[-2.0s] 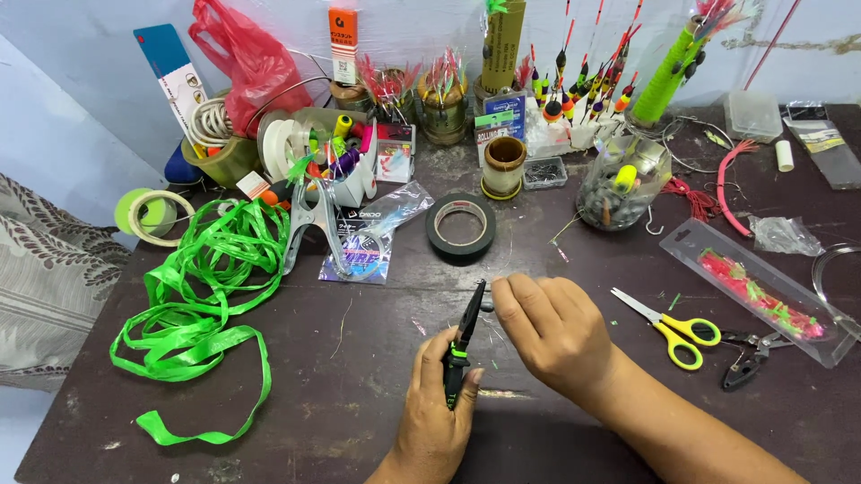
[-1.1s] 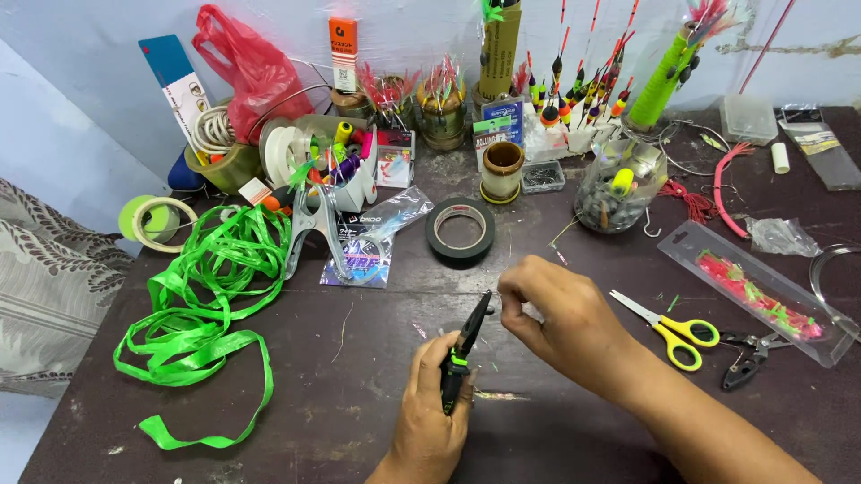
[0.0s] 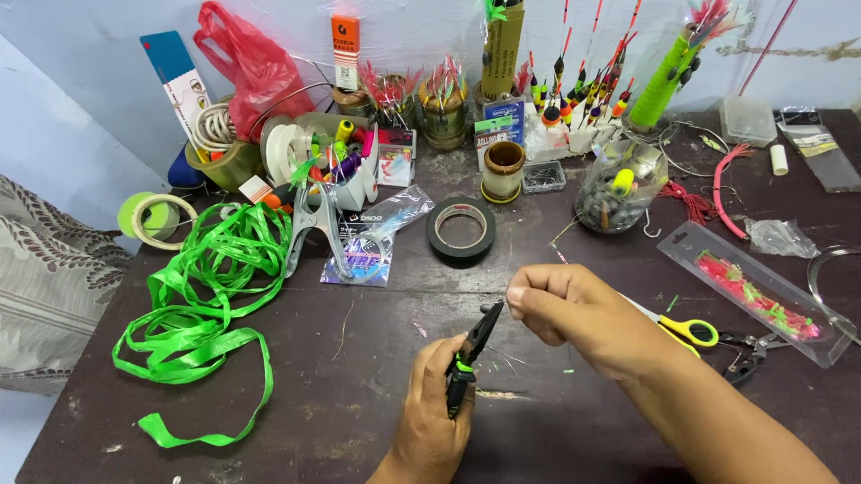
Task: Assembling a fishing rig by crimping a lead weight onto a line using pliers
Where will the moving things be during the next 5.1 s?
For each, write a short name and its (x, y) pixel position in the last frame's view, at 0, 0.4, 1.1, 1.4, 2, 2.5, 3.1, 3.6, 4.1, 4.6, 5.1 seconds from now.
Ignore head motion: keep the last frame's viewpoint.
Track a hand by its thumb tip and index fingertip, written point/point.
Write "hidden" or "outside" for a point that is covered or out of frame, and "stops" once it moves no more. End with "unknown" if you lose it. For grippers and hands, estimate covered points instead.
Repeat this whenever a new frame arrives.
thin wire fishing line: (506, 298) (495, 289) (493, 287) (499, 294) (499, 292) (498, 294) (505, 297) (504, 294) stops
right hand: (509, 290)/(519, 320) (504, 298)/(514, 279) (496, 297)/(500, 300) (504, 292)/(514, 316) (511, 295)/(514, 299) (513, 301)/(509, 295) (509, 298)/(521, 318) (525, 289)/(513, 271) (505, 293)/(502, 293) (506, 296)/(511, 309) (511, 304)/(510, 298)

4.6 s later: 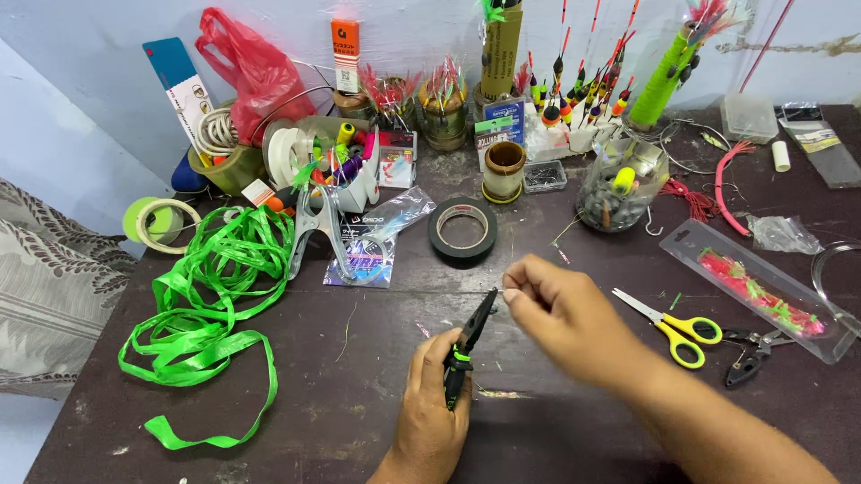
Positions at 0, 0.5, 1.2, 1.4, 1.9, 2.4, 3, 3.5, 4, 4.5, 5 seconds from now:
thin wire fishing line: (502, 290) (499, 292) (504, 297) (507, 298) (506, 293) (497, 291) (498, 286) (499, 292) (500, 293) (502, 296) (513, 306)
right hand: (506, 295)/(511, 308) (511, 303)/(510, 297) (507, 310)/(514, 309) (514, 300)/(526, 318) (521, 290)/(508, 302) (507, 307)/(506, 306) (505, 291)/(509, 297) (505, 297)/(505, 310) (504, 299)/(509, 296) (504, 306)/(514, 315) (511, 297)/(531, 326)

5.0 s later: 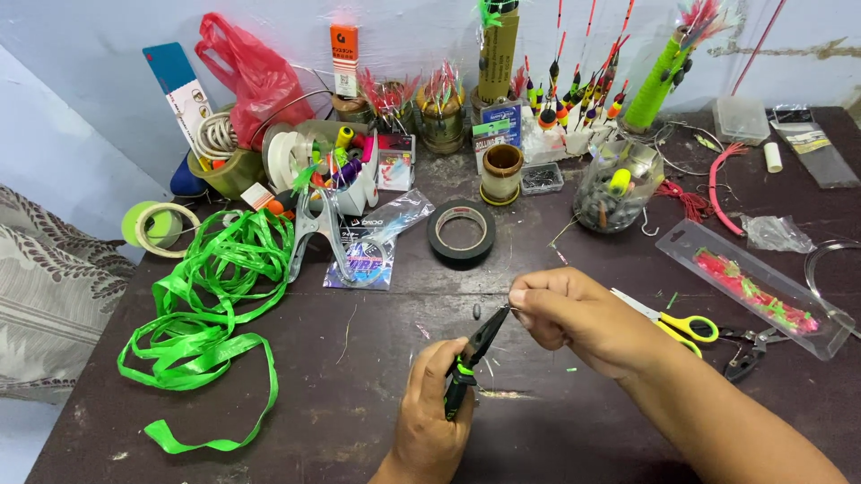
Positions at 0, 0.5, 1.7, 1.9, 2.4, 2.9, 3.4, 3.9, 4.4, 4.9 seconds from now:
black and green needle-nose pliers: (468, 362) (459, 350) (456, 347) (455, 349) (448, 356) (446, 359) (449, 366) (454, 365) (448, 360) (444, 355)
thin wire fishing line: (513, 305) (497, 291) (505, 290) (507, 287) (501, 296) stops
left hand: (462, 383)/(461, 343) (461, 379)/(457, 333) (455, 374)/(454, 328) (452, 378)/(456, 332) (445, 392)/(457, 356) (445, 390)/(453, 355) (451, 397)/(456, 360) (454, 395)/(458, 351) (447, 383)/(449, 340) (445, 378)/(440, 335)
right hand: (511, 296)/(531, 325) (507, 301)/(511, 303) (513, 299)/(513, 304) (520, 297)/(516, 294) (508, 306)/(507, 295) (506, 312)/(503, 297) (507, 314)/(510, 306) (509, 310)/(509, 315) (506, 309)/(521, 313) (504, 308)/(509, 313)

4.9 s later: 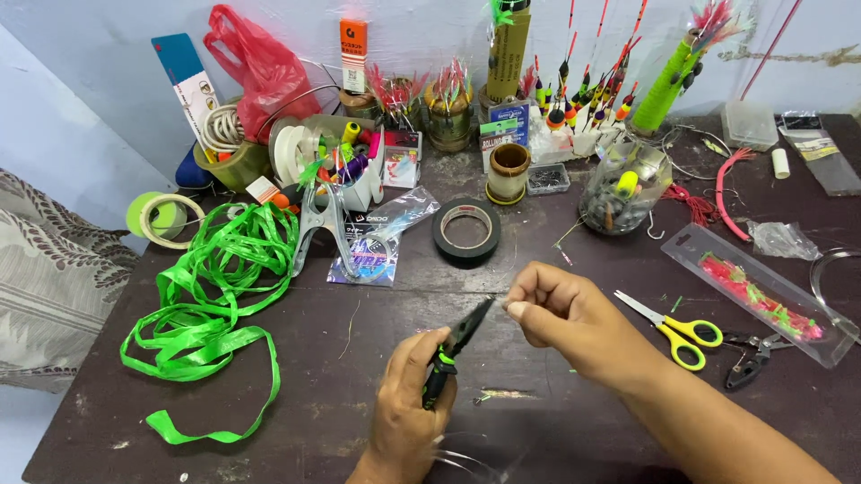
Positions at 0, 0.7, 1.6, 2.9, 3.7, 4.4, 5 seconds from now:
black and green needle-nose pliers: (448, 352) (451, 354) (454, 349) (471, 343) (469, 334) (445, 313) (449, 318)
thin wire fishing line: (504, 301) (505, 301) (502, 293) (512, 278) (520, 344) (514, 350) (507, 336)
left hand: (448, 376)/(444, 333) (452, 377)/(449, 335) (453, 375)/(454, 330) (475, 366)/(474, 327) (479, 353)/(482, 330) (430, 315)/(452, 316) (434, 318)/(460, 315)
right hand: (510, 308)/(514, 312) (513, 305)/(511, 310) (512, 299)/(506, 301) (514, 288)/(519, 286) (651, 266)/(647, 238) (760, 318)/(756, 305) (766, 400)/(740, 344)

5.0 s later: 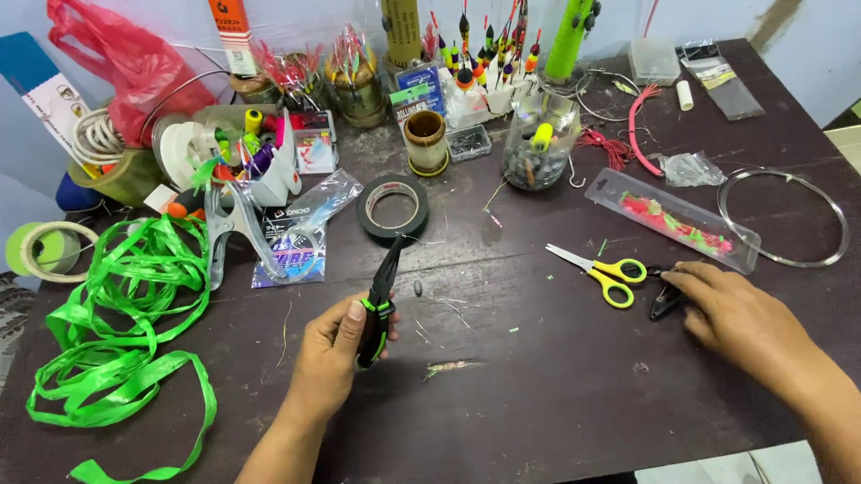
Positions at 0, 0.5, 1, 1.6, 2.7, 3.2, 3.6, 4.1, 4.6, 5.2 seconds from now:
black and green needle-nose pliers: (379, 302) (385, 307) (384, 304) (371, 297) (360, 285) (346, 279) (358, 283) (369, 283) (363, 272) (360, 273)
small black-handled steel pliers: (667, 292) (679, 309) (695, 318) (496, 269) (399, 278) (436, 270) (390, 282) (401, 288) (385, 279) (367, 286)
thin wire fishing line: (441, 309) (448, 303) (464, 306) (496, 287) (464, 299) (445, 305) (454, 317) (461, 314) (456, 305) (458, 299)
left hand: (361, 306)/(392, 297) (368, 313)/(397, 305) (382, 321)/(385, 295) (358, 282)/(370, 315) (365, 256)/(350, 296) (355, 257)/(331, 295) (368, 259)/(340, 302) (377, 260)/(351, 299) (370, 249)/(346, 284) (373, 248)/(344, 283)
right hand: (691, 320)/(664, 273) (706, 336)/(680, 296) (697, 346)/(717, 290) (555, 251)/(517, 250) (487, 261)/(495, 259) (522, 264)/(488, 242) (491, 244)/(499, 254) (472, 258)/(484, 246) (464, 238)/(488, 239) (469, 236)/(493, 243)

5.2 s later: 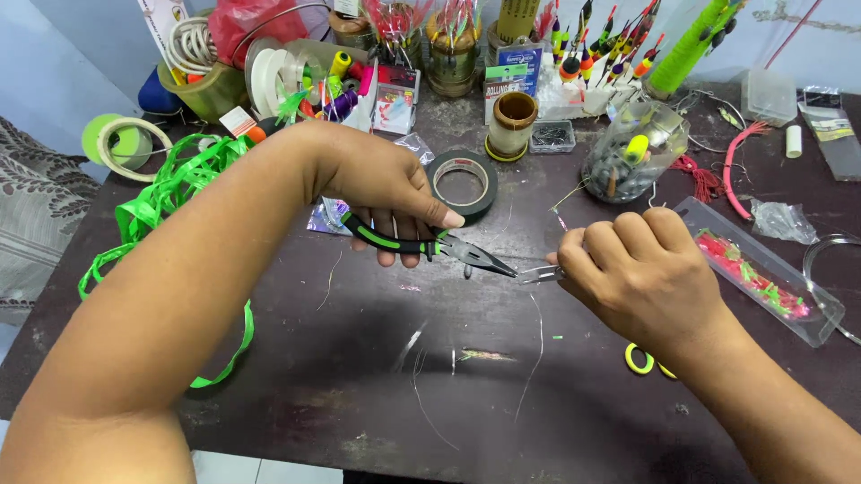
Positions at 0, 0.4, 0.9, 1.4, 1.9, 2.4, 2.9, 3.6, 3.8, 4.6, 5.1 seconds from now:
black and green needle-nose pliers: (440, 246) (442, 247) (457, 261) (456, 264) (436, 268) (440, 240) (444, 240) (452, 239) (462, 256) (489, 295) (485, 295)
small black-handled steel pliers: (556, 273) (557, 275) (572, 259) (571, 255) (553, 273) (546, 280) (550, 277) (562, 266) (577, 261) (605, 254) (589, 261)
thin wire fishing line: (534, 298) (538, 301) (558, 286) (550, 279) (533, 302) (528, 310) (532, 311) (548, 297) (575, 288) (558, 249) (551, 251)
left hand: (461, 225)/(420, 252) (465, 224)/(424, 257) (460, 249)/(446, 281) (454, 260)/(444, 288) (443, 248)/(419, 288) (469, 225)/(420, 240) (474, 227)/(425, 249) (478, 221)/(429, 248) (470, 238)/(435, 270) (489, 320)/(490, 272) (485, 322)/(485, 277)
right hand: (560, 237)/(583, 250) (543, 261)/(579, 249) (567, 250)/(600, 242) (552, 240)/(596, 237) (541, 257)/(574, 248) (529, 264)/(572, 252) (536, 256)/(578, 255) (571, 234)/(586, 243) (572, 273)/(578, 227) (562, 254)/(563, 258) (557, 250)/(556, 256)

